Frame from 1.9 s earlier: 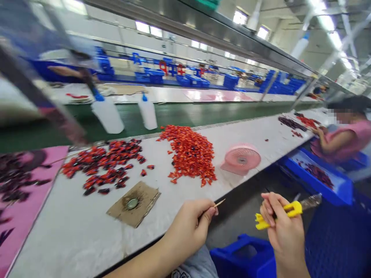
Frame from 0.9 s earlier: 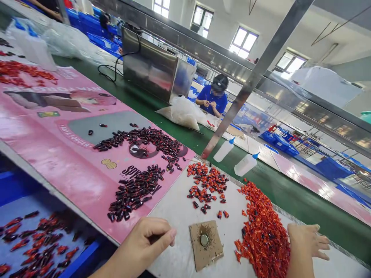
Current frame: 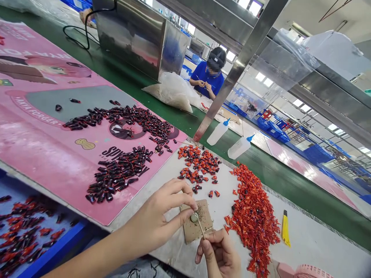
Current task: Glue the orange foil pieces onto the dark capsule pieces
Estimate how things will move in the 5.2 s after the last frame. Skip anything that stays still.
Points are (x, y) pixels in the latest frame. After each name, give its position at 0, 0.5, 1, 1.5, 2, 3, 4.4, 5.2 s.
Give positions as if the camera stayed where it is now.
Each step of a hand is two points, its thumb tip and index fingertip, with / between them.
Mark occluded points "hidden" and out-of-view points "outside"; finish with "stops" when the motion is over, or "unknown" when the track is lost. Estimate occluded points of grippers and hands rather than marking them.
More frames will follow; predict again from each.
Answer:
wooden glue stick with purple end: (202, 230) (197, 242) (211, 260) (215, 218) (217, 221) (216, 221) (221, 228) (226, 228)
left hand: (190, 205)/(196, 213) (187, 214)/(190, 224) (181, 225)/(184, 233) (185, 236)/(187, 243) (197, 222)/(193, 222) (210, 242)/(217, 253) (203, 245)/(210, 257) (204, 246)/(205, 254)
right hand: (205, 240)/(201, 245) (199, 249)/(194, 257) (203, 263)/(194, 246) (199, 227)/(190, 235) (209, 220)/(200, 223) (218, 223)/(216, 241) (220, 231)/(209, 247) (227, 228)/(214, 240)

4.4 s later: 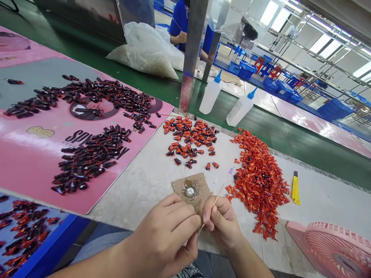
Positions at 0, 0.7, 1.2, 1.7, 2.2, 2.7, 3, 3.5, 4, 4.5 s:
wooden glue stick with purple end: (215, 202) (223, 202) (222, 190) (196, 258) (162, 198) (164, 219) (187, 250) outside outside (253, 258)
left hand: (192, 224)/(201, 237) (195, 224)/(195, 235) (217, 209)/(203, 226) (151, 220)/(142, 248) (160, 191)/(161, 211) (143, 175)/(140, 187) (145, 245)/(141, 249) unknown
right hand: (212, 206)/(202, 225) (222, 203)/(207, 217) (221, 194)/(219, 216) unknown

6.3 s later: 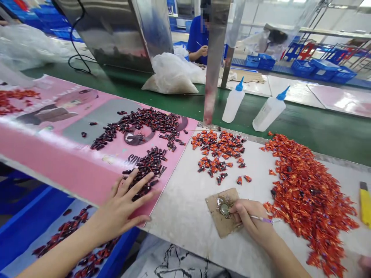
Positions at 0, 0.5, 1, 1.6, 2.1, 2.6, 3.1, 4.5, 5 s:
wooden glue stick with purple end: (252, 217) hidden hidden (245, 215) (251, 212) (248, 209) (259, 214) (262, 223) (266, 231)
dark capsule piece: hidden hidden hidden (170, 179) (196, 202) (193, 197) (215, 212) (222, 213) (223, 214)
left hand: (147, 207)/(158, 189) (178, 177)/(181, 156) (174, 167)/(176, 167) (168, 182)/(174, 177) (199, 202)/(201, 196) (198, 198)/(201, 192) (222, 217)/(217, 208) (227, 217)/(229, 209) (227, 219)/(226, 208)

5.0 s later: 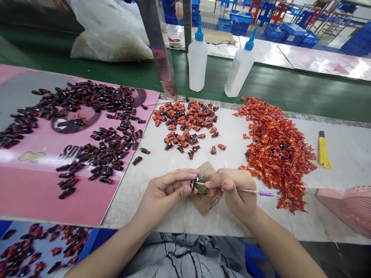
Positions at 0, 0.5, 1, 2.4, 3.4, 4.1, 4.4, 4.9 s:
wooden glue stick with purple end: (238, 189) (238, 196) (234, 185) (234, 185) (228, 194) (220, 189) (220, 180) (230, 189)
dark capsule piece: (194, 184) (192, 185) (186, 184) (189, 187) (190, 189) (188, 188) (189, 187) (191, 189)
left hand: (197, 187)/(197, 177) (194, 182)/(198, 181) (191, 184)/(191, 182) (192, 183)/(191, 183) (193, 185)/(192, 185) (190, 183)/(190, 184) (191, 184)/(191, 183) (193, 185)/(192, 185)
right hand: (224, 179)/(207, 196) (224, 192)/(205, 202) (218, 174)/(205, 192) (218, 170)/(205, 191) (214, 182)/(201, 200) (202, 178)/(202, 197) (201, 166)/(203, 194) (216, 174)/(200, 196)

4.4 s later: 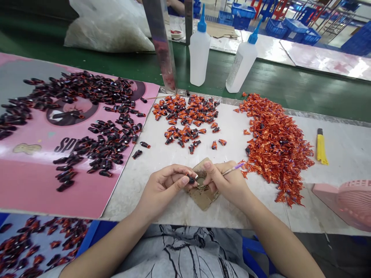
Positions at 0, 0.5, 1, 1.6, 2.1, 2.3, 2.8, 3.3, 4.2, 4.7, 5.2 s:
wooden glue stick with purple end: (222, 174) (232, 181) (221, 181) (235, 183) (235, 183) (227, 179) (232, 179) (231, 180) (252, 167) (234, 163) (228, 167)
dark capsule piece: (191, 180) (193, 183) (192, 181) (193, 184) (194, 185) (193, 183) (194, 186) (195, 188) (187, 189) (187, 175) (192, 160)
orange foil piece: hidden hidden hidden hidden hidden hidden hidden hidden (241, 163) (207, 150) (205, 160)
left hand: (193, 177)/(192, 176) (195, 178)/(194, 179) (195, 176)/(194, 176) (197, 181)/(196, 180) (198, 183)/(197, 181) (196, 181)/(196, 179) (196, 185)/(196, 182) (197, 186)/(198, 185) (188, 183)/(192, 188) (186, 167)/(194, 173) (190, 154)/(195, 157)
right hand: (204, 159)/(204, 188) (219, 166)/(202, 189) (203, 168)/(202, 187) (226, 168)/(205, 187) (225, 170)/(207, 188) (209, 168)/(205, 187) (223, 162)/(205, 186) (219, 167)/(202, 189) (241, 162)/(240, 166) (205, 156)/(215, 154) (209, 165)/(202, 157)

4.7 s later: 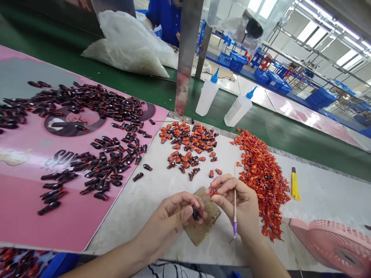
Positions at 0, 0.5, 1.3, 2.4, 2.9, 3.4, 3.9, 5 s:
wooden glue stick with purple end: (235, 205) (228, 206) (223, 213) (226, 217) (226, 215) (226, 221) (225, 224) (229, 230)
dark capsule piece: (196, 213) (199, 197) (198, 201) (199, 211) (201, 213) (204, 216) (207, 219) (208, 222)
orange foil piece: (213, 190) (208, 196) (202, 201) (203, 211) (204, 211) (210, 215) (205, 214) (213, 224)
left hand: (197, 207)/(200, 210) (199, 193)/(200, 193) (201, 202)/(201, 199) (204, 216)/(204, 208) (198, 208)/(199, 218) (203, 219)/(210, 218) (207, 212)/(204, 218) (206, 227)/(211, 224)
right hand: (212, 195)/(219, 194) (210, 200)/(208, 195) (202, 210)/(201, 200) (205, 214)/(201, 214) (203, 222)/(203, 202) (212, 220)/(207, 220) (196, 230)/(208, 218) (209, 234)/(210, 226)

